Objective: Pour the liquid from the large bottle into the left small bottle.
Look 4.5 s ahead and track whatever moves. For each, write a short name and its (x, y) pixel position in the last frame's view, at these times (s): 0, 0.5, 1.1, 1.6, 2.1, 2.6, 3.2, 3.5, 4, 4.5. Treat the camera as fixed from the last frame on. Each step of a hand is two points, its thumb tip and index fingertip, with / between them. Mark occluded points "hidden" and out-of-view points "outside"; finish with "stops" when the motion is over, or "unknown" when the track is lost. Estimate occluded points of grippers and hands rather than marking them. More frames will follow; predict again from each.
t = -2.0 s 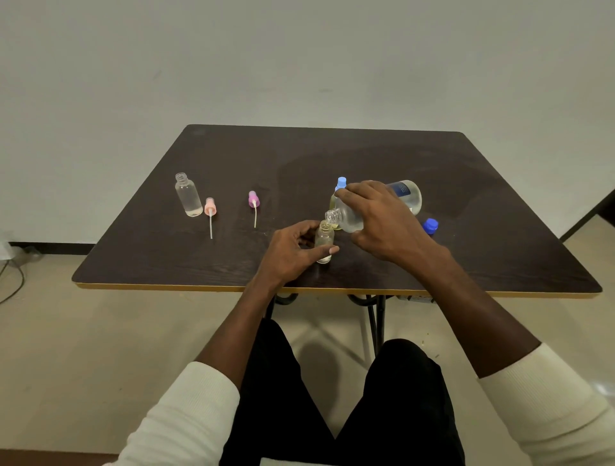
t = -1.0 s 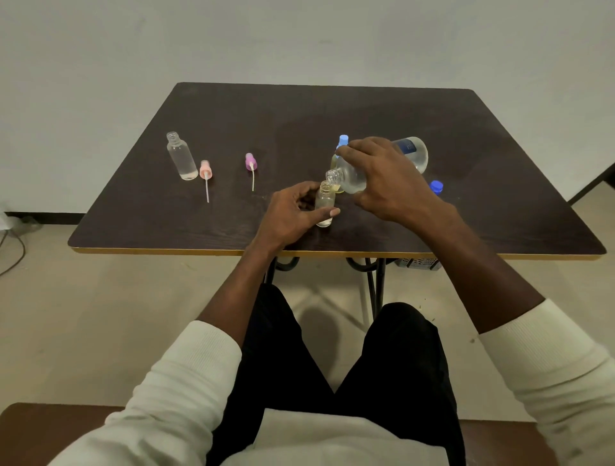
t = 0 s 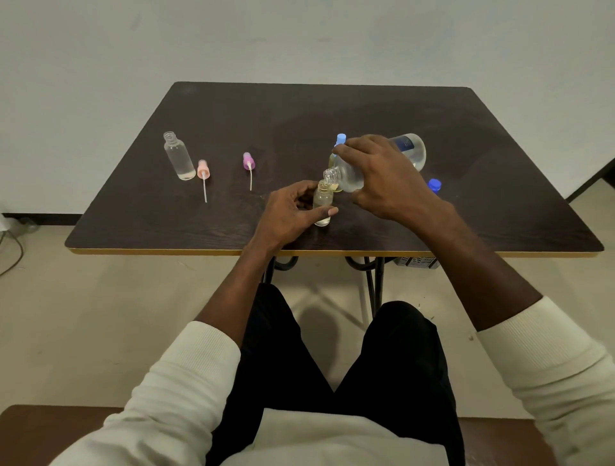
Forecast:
large clear plastic bottle: (380, 163) (379, 163) (379, 163) (379, 163) (380, 164) (379, 164) (371, 173) (381, 165) (378, 177) (380, 174)
right hand: (348, 193)/(337, 147) (349, 193)/(337, 146) (348, 193)/(338, 146) (347, 192)/(338, 146) (348, 193)/(339, 147) (349, 193)/(339, 146) (348, 192)/(349, 144) (362, 167)/(386, 127) (364, 175)/(388, 143) (364, 173)/(409, 143)

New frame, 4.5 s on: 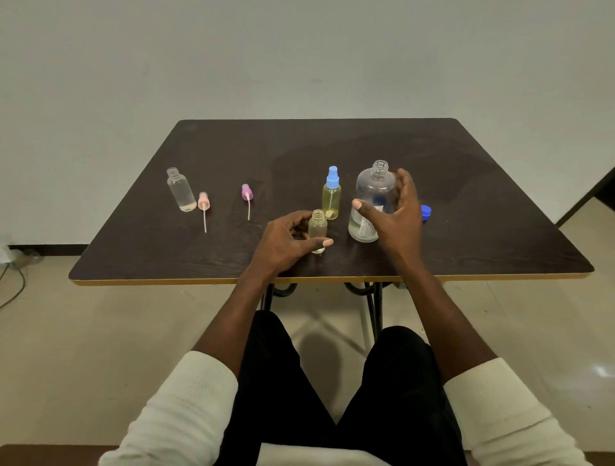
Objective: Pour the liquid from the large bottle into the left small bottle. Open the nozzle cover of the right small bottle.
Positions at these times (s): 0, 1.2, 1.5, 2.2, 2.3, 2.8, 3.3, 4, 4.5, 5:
small pale clear bottle: (317, 233) (227, 184) stops
small yellow-tinted bottle: (331, 202) (331, 202) (331, 202) (331, 202) (331, 202) (331, 202) (312, 213) (310, 219) stops
light blue spray nozzle: (332, 177) (332, 177) (332, 177) (332, 177) (332, 177) (332, 177) (311, 184) (302, 189) stops
left hand: (330, 241)/(323, 215) (231, 182)/(231, 175) (228, 182)/(233, 179) (244, 184)/(233, 174) (258, 191)/(253, 185) (298, 194)/(298, 189) (304, 196)/(300, 186) (302, 195)/(306, 190) (308, 192)/(305, 187) (300, 189)/(306, 188)
right hand: (355, 203)/(396, 174) (273, 219)/(270, 226) (273, 219)/(270, 228) (288, 207)/(283, 208) (304, 210)/(299, 203) (315, 203)/(349, 176) (304, 215)/(305, 201) (304, 224)/(302, 208) (300, 231)/(304, 211) (301, 231)/(307, 211)

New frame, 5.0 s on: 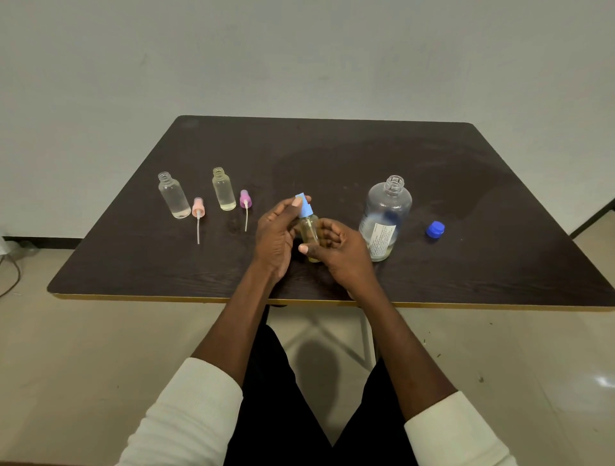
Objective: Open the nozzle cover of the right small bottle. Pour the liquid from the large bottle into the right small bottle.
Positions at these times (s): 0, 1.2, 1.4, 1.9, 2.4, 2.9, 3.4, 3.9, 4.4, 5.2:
light blue spray nozzle: (304, 205) (308, 202) (309, 201) (286, 167) (294, 184) (293, 188) stops
left hand: (301, 203)/(308, 203) (304, 203)/(309, 200) (306, 208)/(308, 199) (290, 173)/(285, 175) (303, 181)/(294, 191) (303, 185)/(291, 192) (304, 184)/(290, 189) (285, 171)/(288, 185) (298, 209)/(301, 210) (325, 240)/(314, 218)
right hand: (301, 250)/(309, 227) (303, 248)/(310, 227) (303, 248)/(310, 225) (301, 251)/(312, 226) (303, 248)/(314, 224) (303, 248)/(313, 225) (304, 247)/(314, 222) (304, 248)/(315, 224) (310, 245)/(315, 220) (367, 235)/(386, 224)

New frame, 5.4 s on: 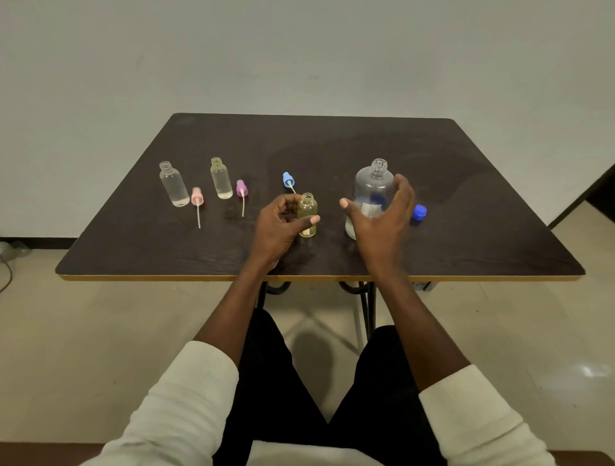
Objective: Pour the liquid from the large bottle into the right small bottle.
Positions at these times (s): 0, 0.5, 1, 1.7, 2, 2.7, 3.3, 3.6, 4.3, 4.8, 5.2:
large clear plastic bottle: (371, 199) (360, 197) (358, 200) (357, 190) (356, 188) (359, 186) (357, 182) (357, 181) stops
right hand: (342, 200)/(393, 179) (340, 202)/(370, 173) (339, 216)/(347, 175) (343, 208)/(335, 167) (343, 204)/(335, 163) (346, 204)/(334, 163) (346, 202)/(332, 163) stops

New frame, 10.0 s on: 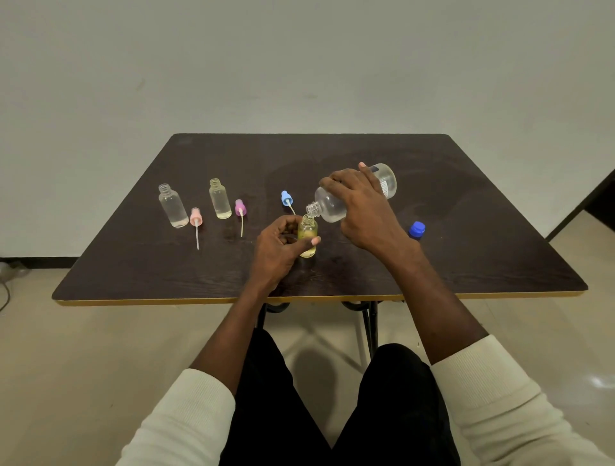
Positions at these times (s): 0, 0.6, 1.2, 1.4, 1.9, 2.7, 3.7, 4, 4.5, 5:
right hand: (347, 216)/(325, 181) (347, 217)/(325, 182) (345, 216)/(325, 182) (345, 216)/(324, 181) (346, 215)/(325, 181) (344, 214)/(324, 181) (344, 213)/(323, 181) (344, 213)/(324, 181) (343, 219)/(326, 180) (329, 211)/(343, 176)

